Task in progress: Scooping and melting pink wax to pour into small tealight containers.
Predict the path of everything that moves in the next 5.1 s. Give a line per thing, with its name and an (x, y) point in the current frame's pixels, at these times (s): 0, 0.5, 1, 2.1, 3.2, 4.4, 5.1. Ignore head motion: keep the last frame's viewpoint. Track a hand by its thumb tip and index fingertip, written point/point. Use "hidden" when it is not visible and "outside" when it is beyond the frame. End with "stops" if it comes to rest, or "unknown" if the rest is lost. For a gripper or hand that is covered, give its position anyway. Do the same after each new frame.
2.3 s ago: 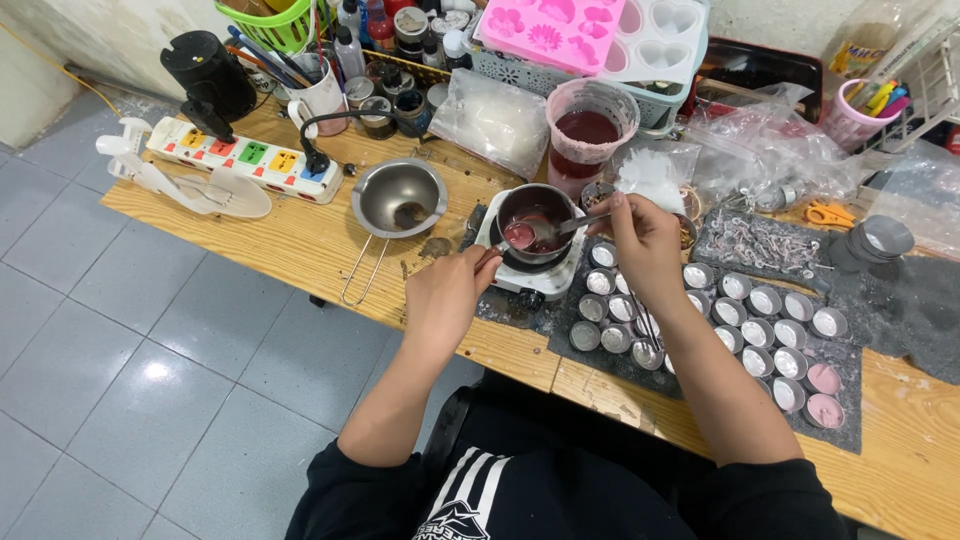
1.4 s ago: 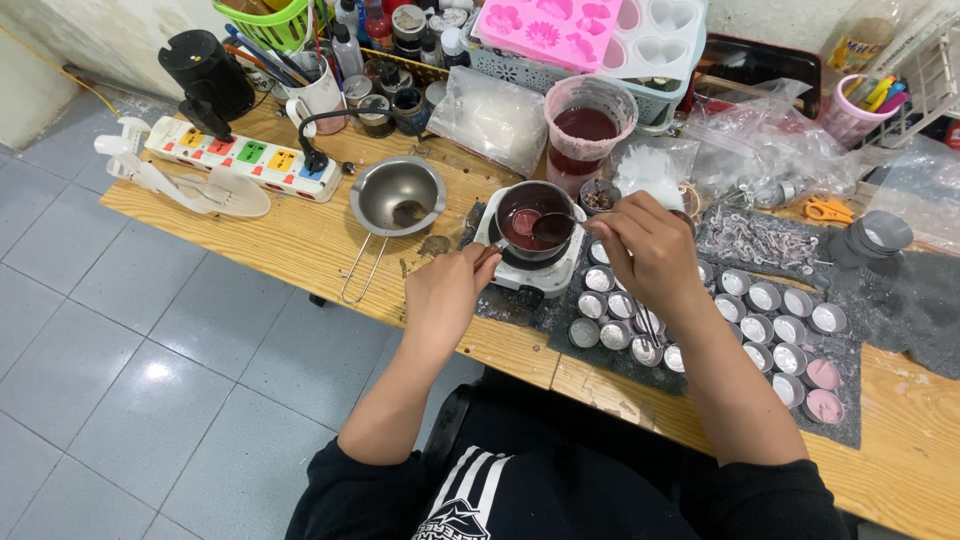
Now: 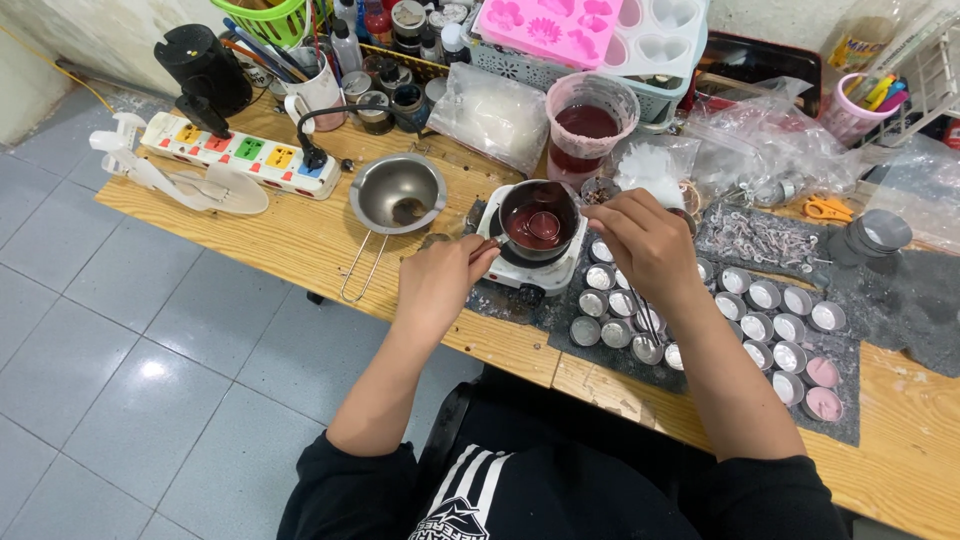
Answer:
metal tweezers: (643, 315) (643, 315) (643, 315) (559, 221) (545, 207) (606, 243) (615, 243)
small aluminium tealight cup: (543, 226) (523, 231) (526, 224) (519, 224) (516, 223) (564, 226) (574, 225)
right hand: (588, 219)/(589, 211) (613, 196)/(597, 211) (649, 203)/(658, 206) (560, 226)/(573, 223) (557, 211)/(576, 208) (621, 258)/(627, 259) (632, 259)/(637, 259)

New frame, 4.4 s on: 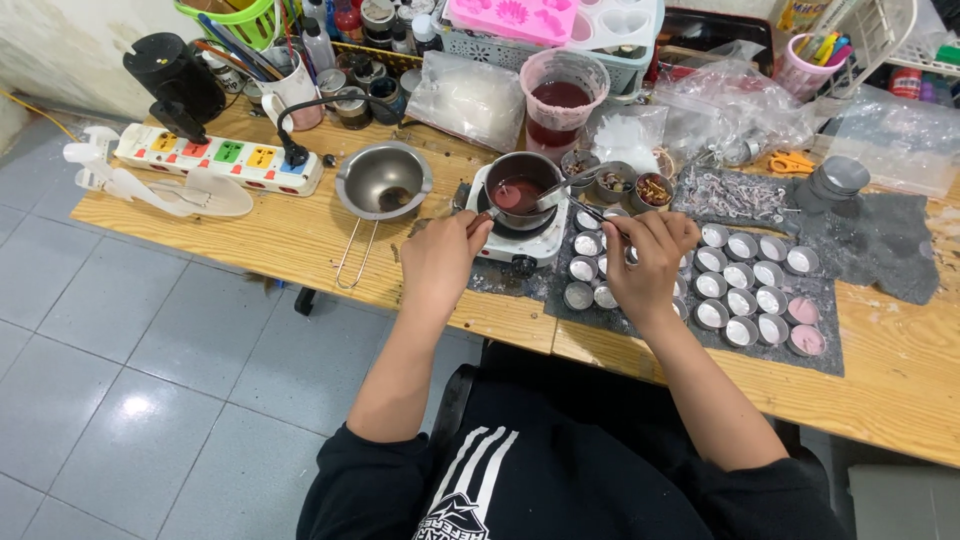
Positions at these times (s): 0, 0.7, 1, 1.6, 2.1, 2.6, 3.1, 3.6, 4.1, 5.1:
metal tweezers: (591, 212) (601, 210) (728, 229) (864, 277) (851, 258) (668, 260) hidden hidden hidden hidden
small aluminium tealight cup: (550, 198) (559, 193) (693, 229) (817, 280) stops
right hand: (606, 225)/(612, 224) (616, 225)/(622, 224) (728, 237)/(734, 244) (880, 270)/(896, 287) (856, 266)/(878, 274) (668, 270)/(678, 267) (607, 201)/(612, 167) (592, 169)/(588, 163) (582, 180)/(580, 174) (580, 184)/(576, 184)

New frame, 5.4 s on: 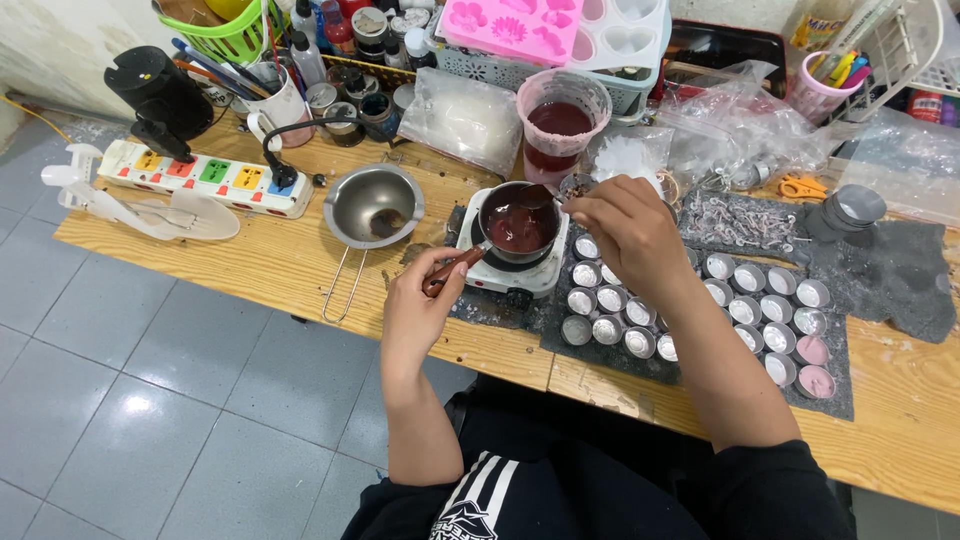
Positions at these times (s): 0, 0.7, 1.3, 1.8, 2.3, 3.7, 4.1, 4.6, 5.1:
metal spoon: (558, 198) (563, 204) (550, 210) (543, 218) (538, 207) (540, 219) (538, 224) (541, 216) (544, 213)
right hand: (573, 213)/(571, 208) (600, 181)/(585, 189) (565, 215)/(564, 212) (557, 225)/(556, 220) (553, 222)/(552, 214) (555, 240)/(554, 228) (549, 251)/(546, 238) (549, 241)/(548, 231) (558, 224)/(559, 219)

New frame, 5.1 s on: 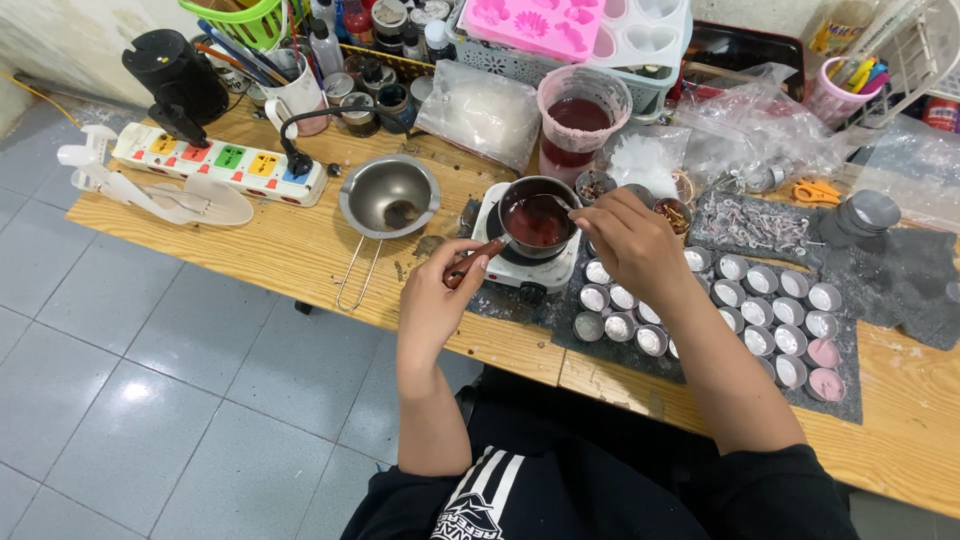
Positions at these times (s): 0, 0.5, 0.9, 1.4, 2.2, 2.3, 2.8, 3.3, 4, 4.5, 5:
metal spoon: (566, 207) (564, 206) (551, 224) (561, 212) (565, 208) (570, 196) (562, 205) (574, 204) (578, 215) (588, 216) (591, 218)
right hand: (578, 219)/(579, 214) (569, 230)/(571, 222) (561, 251)/(557, 237) (575, 228)/(574, 221) (577, 223)/(578, 217) (579, 219)/(580, 213) (575, 222)/(575, 214) (588, 213)/(588, 209) (586, 222)/(591, 220) (593, 220)/(596, 219) (648, 194)/(625, 205)

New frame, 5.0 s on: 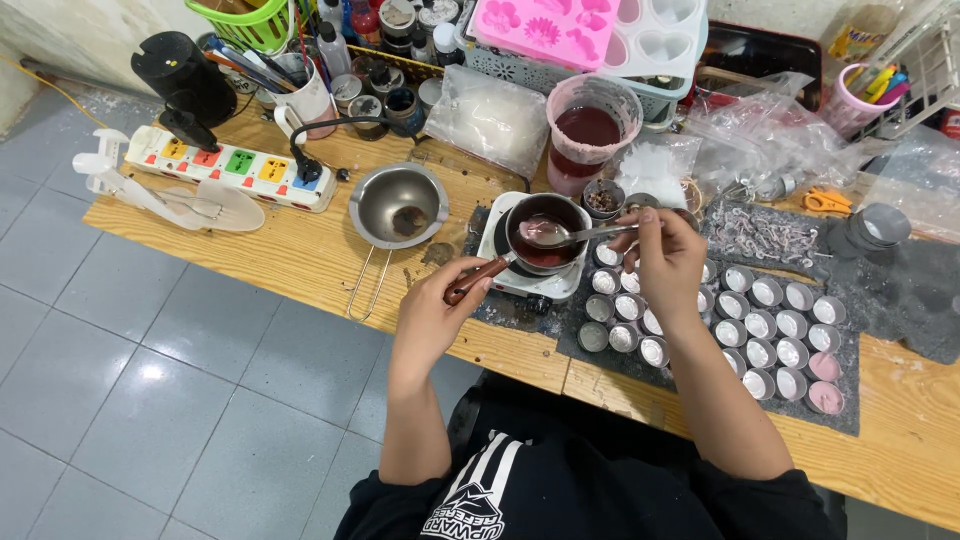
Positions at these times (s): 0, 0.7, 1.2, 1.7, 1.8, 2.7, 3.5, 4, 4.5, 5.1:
metal spoon: (588, 234) (588, 244) (588, 238) (583, 229) (584, 231) (592, 235) (595, 231) (587, 247) (595, 250) (594, 259)
right hand: (646, 212)/(623, 222) (618, 224)/(607, 230) (609, 234)/(603, 233) (593, 244)/(594, 237) (595, 240)/(596, 235) (652, 217)/(633, 223) (612, 244)/(611, 240) (616, 235)/(604, 237) (651, 232)/(630, 238) (640, 262)/(628, 260)

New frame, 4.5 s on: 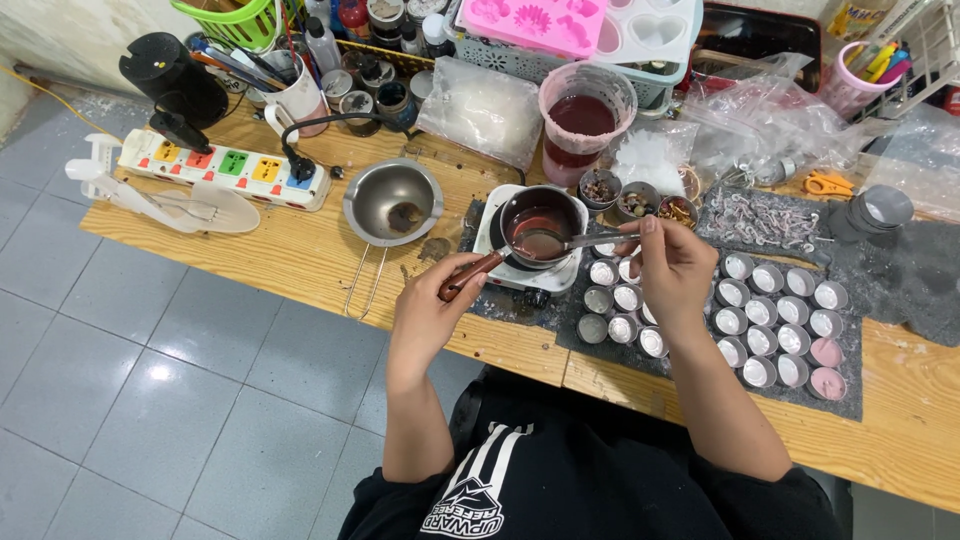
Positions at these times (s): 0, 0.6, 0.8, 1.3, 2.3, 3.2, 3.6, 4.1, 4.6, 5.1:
metal spoon: (591, 240) (588, 250) (589, 251) (586, 267) (588, 261) (609, 244) (819, 243) (858, 232) (626, 209) (606, 211)
left hand: (487, 278)/(481, 261) (483, 279)/(479, 261) (482, 279)/(478, 261) (482, 278)/(478, 263) (488, 266)/(474, 261) (489, 266)/(474, 254) (488, 267)/(476, 247) (488, 279)/(478, 252) (517, 293)/(501, 260) (531, 299)/(520, 265)
right hand: (647, 219)/(626, 226) (635, 251)/(623, 250) (642, 251)/(628, 249) (629, 289)/(624, 289) (634, 273)/(620, 276) (696, 242)/(669, 240) (888, 278)/(862, 267) (881, 248)/(876, 242) (683, 217)/(670, 205) (658, 231)/(659, 213)

